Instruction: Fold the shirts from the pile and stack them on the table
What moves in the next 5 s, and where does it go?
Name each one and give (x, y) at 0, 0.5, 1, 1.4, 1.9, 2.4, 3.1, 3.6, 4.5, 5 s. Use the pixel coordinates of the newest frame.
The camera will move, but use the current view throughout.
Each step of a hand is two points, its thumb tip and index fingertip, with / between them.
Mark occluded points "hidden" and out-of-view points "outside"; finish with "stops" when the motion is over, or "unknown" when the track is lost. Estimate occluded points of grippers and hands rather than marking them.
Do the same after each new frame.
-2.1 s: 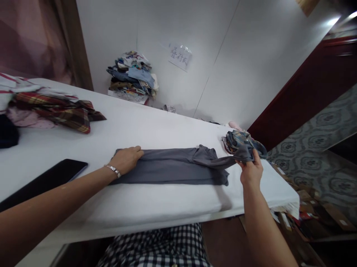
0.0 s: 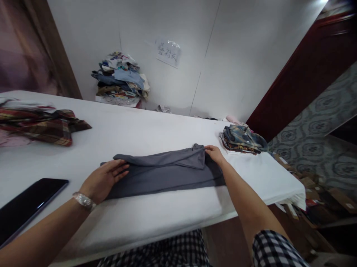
left hand: (119, 161)/(122, 163) (133, 158)/(131, 160) (117, 158)/(111, 162) (120, 160)/(116, 159) (107, 166)/(105, 165) (119, 170)/(113, 173) (121, 179)/(119, 186) (114, 173)/(114, 177) (118, 161)/(117, 163) (125, 159)/(121, 163)
right hand: (205, 150)/(203, 149) (204, 150)/(202, 145) (200, 151)/(198, 146) (199, 149)/(197, 146) (199, 148)/(198, 145) (184, 153)/(180, 148) (194, 156)/(186, 157) (190, 161)/(182, 161) (181, 157)/(178, 156) (191, 156)/(185, 155)

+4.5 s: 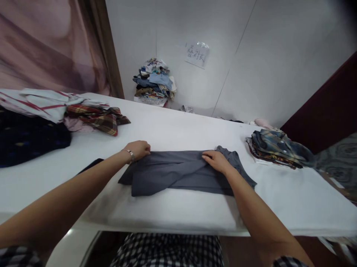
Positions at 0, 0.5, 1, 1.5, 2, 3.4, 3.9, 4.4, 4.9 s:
gray shirt: (183, 171) (183, 171) (183, 169) (182, 170) (184, 169) (177, 168) (177, 167) (193, 169) (208, 171)
left hand: (149, 152)/(148, 153) (155, 151)/(151, 154) (155, 172)/(148, 174) (155, 148)/(150, 149) (154, 172)/(150, 175) (145, 153)/(143, 143) (144, 154)/(134, 150) (148, 152)/(143, 145) (202, 151)/(198, 145)
right hand: (204, 157)/(200, 155) (214, 158)/(207, 155) (220, 156)/(216, 156) (216, 148)/(214, 148) (221, 155)/(219, 149) (226, 150)/(228, 147) (210, 157)/(211, 150) (201, 167)/(200, 159) (225, 155)/(221, 152)

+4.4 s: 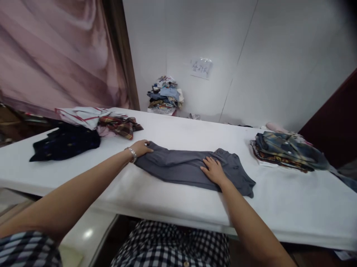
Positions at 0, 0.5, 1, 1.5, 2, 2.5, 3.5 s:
gray shirt: (192, 168) (207, 170) (207, 169) (186, 167) (188, 167) (203, 167) (208, 170)
left hand: (154, 151)/(151, 146) (200, 151)/(197, 146) (185, 158)/(181, 153) (164, 157)/(160, 153) (165, 157)/(162, 154) (204, 145)/(201, 142) (202, 169)/(199, 159)
right hand: (201, 166)/(201, 159) (223, 155)/(220, 153) (219, 157)/(216, 156) (185, 164)/(187, 154) (173, 171)/(175, 158) (222, 158)/(208, 158) (227, 175)/(222, 166)

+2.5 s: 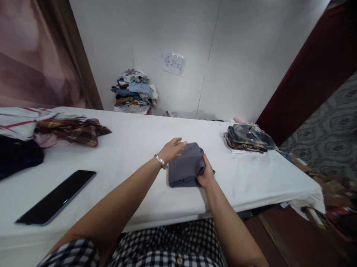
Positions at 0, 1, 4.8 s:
left hand: (186, 143)/(182, 140) (185, 167)/(182, 157) unknown
right hand: (203, 153)/(191, 154) (209, 167)/(204, 160) unknown

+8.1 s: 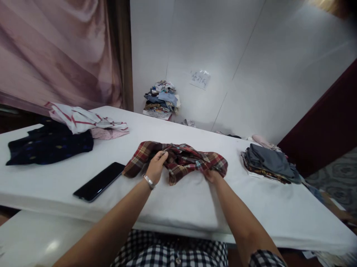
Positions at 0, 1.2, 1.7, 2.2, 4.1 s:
red and brown plaid shirt: (180, 159) (190, 153) (186, 169) (184, 173) (192, 152)
left hand: (171, 155)/(171, 158) (147, 149)/(149, 150) (154, 164)/(156, 161) (151, 166)/(149, 166) unknown

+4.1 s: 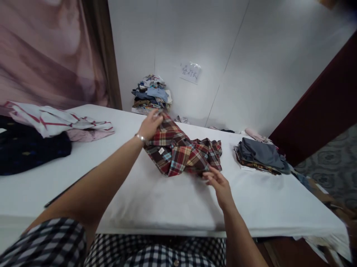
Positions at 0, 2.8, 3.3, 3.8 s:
red and brown plaid shirt: (181, 151) (164, 166) (183, 80) (164, 155)
right hand: (210, 175)/(209, 167) (216, 178)/(215, 178) (293, 76)/(295, 70) (227, 168)/(226, 166)

